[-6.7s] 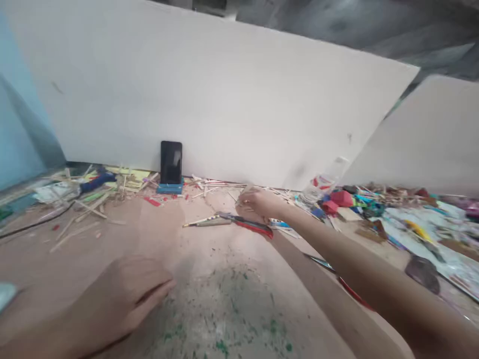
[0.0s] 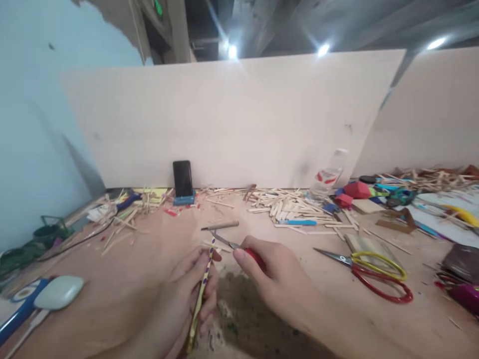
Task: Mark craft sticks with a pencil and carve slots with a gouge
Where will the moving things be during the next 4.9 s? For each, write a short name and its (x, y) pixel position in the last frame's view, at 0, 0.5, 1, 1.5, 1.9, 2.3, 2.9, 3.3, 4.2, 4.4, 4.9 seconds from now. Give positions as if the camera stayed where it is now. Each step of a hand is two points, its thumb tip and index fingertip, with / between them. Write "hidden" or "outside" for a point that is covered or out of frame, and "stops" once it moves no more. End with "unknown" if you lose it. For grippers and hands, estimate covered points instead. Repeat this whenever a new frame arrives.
yellow pencil with purple dots: (201, 291) (202, 300) (206, 311) (206, 317) (208, 317) (212, 316) (211, 318) (211, 319) (210, 318) (209, 320) (214, 320)
red utility knife: (247, 253) (245, 268) (243, 276) (242, 277) (243, 275) (254, 253) (242, 280) stops
left hand: (210, 251)/(214, 257) (211, 263)/(214, 276) (214, 270)/(215, 283) (216, 276)/(219, 293) (217, 277)/(221, 293) (219, 279)/(220, 293) (220, 279)/(222, 291) (221, 279)/(220, 289) (219, 276)/(221, 292) (219, 278)/(223, 293) (223, 285)/(223, 296)
right hand: (233, 246)/(247, 268) (231, 268)/(246, 281) (230, 277)/(234, 284) (230, 278)/(244, 291) (230, 276)/(245, 290) (241, 250)/(250, 267) (228, 282)/(241, 295) (230, 285)/(239, 296) (231, 280)/(237, 290) (230, 284)/(238, 294) (230, 282)/(232, 288)

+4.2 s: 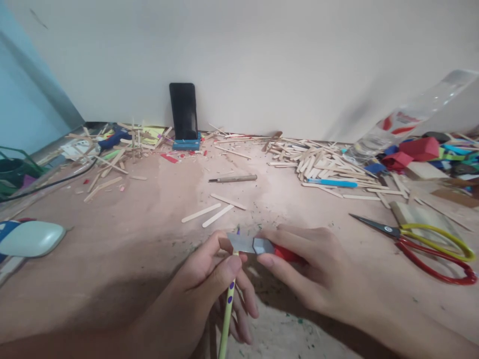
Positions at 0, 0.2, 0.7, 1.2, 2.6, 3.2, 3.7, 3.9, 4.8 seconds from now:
yellow pencil with purple dots: (230, 295) (229, 298) (235, 298) (235, 301) (233, 301) (240, 312) (234, 301) stops
red utility knife: (277, 250) (275, 253) (275, 252) (293, 216) (275, 253) (293, 218) (275, 253) stops
left hand: (245, 248)/(241, 260) (245, 250)/(244, 262) (249, 258)/(244, 265) (252, 258)/(239, 271) (249, 257)/(254, 270) (256, 271)/(247, 295) (248, 258)/(249, 275) (248, 257)/(249, 275) (249, 262)/(252, 279)
right hand: (260, 253)/(264, 261) (257, 256)/(265, 266) (257, 254)/(257, 257) (275, 214)/(296, 242) (256, 255)/(262, 262) (274, 216)/(303, 247) (258, 253)/(265, 265) (255, 257)/(262, 267) (256, 258)/(263, 267)

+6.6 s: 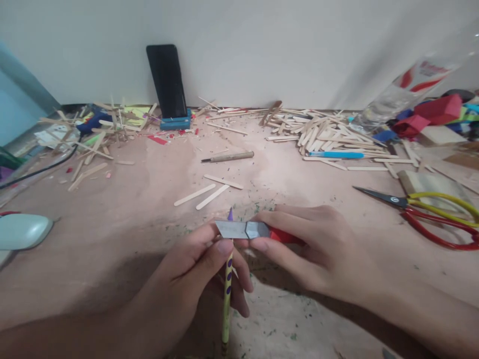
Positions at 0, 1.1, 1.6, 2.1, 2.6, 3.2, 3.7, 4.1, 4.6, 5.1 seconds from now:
yellow pencil with purple dots: (228, 282) (229, 286) (233, 283) (234, 286) (241, 299) (231, 284) (232, 288) (233, 291) (235, 295) (234, 296)
red utility knife: (272, 232) (272, 235) (275, 234) (275, 229) (293, 197) (273, 230) (270, 234) (272, 234) (273, 227) (287, 213)
left hand: (236, 235)/(249, 256) (235, 236)/(242, 262) (245, 238)/(242, 261) (238, 242)/(243, 271) (248, 255)/(248, 285) (236, 235)/(240, 258) (240, 240)/(244, 266) (239, 245)/(241, 270) (243, 251)/(243, 275) (240, 248)/(241, 270)
right hand: (252, 237)/(251, 231) (250, 241)/(253, 238) (253, 239)/(257, 242) (253, 233)/(259, 238) (269, 198)/(289, 221) (254, 233)/(264, 240) (250, 239)/(267, 251) (252, 238)/(262, 245) (254, 228)/(268, 238) (266, 214)/(282, 234)

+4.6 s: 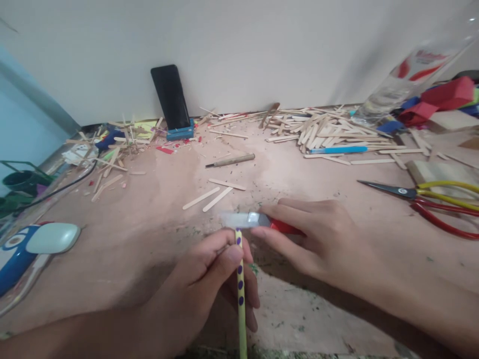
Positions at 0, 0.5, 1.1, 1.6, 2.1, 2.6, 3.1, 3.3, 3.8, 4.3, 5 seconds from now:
yellow pencil with purple dots: (241, 287) (239, 287) (236, 284) (242, 289) (245, 294) (224, 271) (226, 272) (227, 272) (227, 276) (227, 279) (232, 288)
red utility knife: (273, 223) (284, 210) (273, 234) (275, 232) (279, 221) (277, 226) (275, 233) stops
left hand: (246, 247)/(248, 270) (243, 244)/(245, 265) (238, 241)/(251, 262) (247, 244)/(256, 304) (249, 255)/(256, 297) (234, 234)/(246, 250) (238, 237)/(236, 256) (237, 236)/(236, 255) (240, 238)/(237, 258) (241, 243)/(240, 265) (242, 249)/(249, 277)
right hand: (255, 225)/(270, 234) (264, 211)/(282, 230) (256, 238)/(258, 240) (256, 238)/(266, 241) (261, 223)/(273, 231) (259, 229)/(264, 232) (257, 236)/(258, 234) (256, 235)/(259, 234) (256, 240)/(258, 239) (255, 240)/(263, 240) (257, 237)/(265, 236)

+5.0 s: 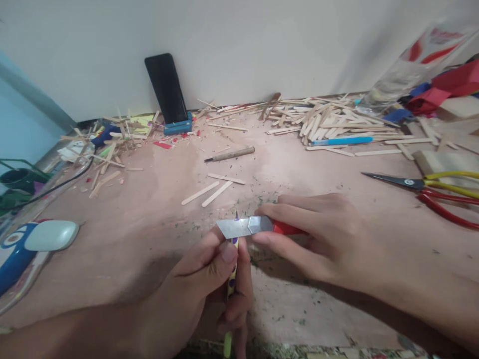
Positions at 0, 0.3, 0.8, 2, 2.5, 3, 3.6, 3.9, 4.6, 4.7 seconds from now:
yellow pencil with purple dots: (231, 283) (230, 282) (228, 275) (225, 262) (228, 266) (234, 276) (232, 277) (231, 276) (258, 282) (265, 266)
red utility knife: (275, 226) (287, 208) (274, 229) (278, 226) (275, 229) (275, 229) (274, 235) (290, 201) (320, 165) (320, 165)
left hand: (241, 244)/(248, 272) (238, 240)/(250, 270) (233, 234)/(249, 258) (235, 231)/(236, 258) (238, 234)/(240, 260) (238, 240)/(246, 273) (234, 235)/(241, 252) (232, 229)/(238, 246) unknown
right hand: (257, 232)/(265, 231) (265, 212)/(267, 216) (256, 236)/(266, 238) (259, 232)/(267, 232) (256, 238)/(268, 239) (254, 238)/(266, 235) (255, 243)/(266, 241) (266, 203)/(275, 211) (256, 306)/(225, 232) (251, 271)/(219, 227)

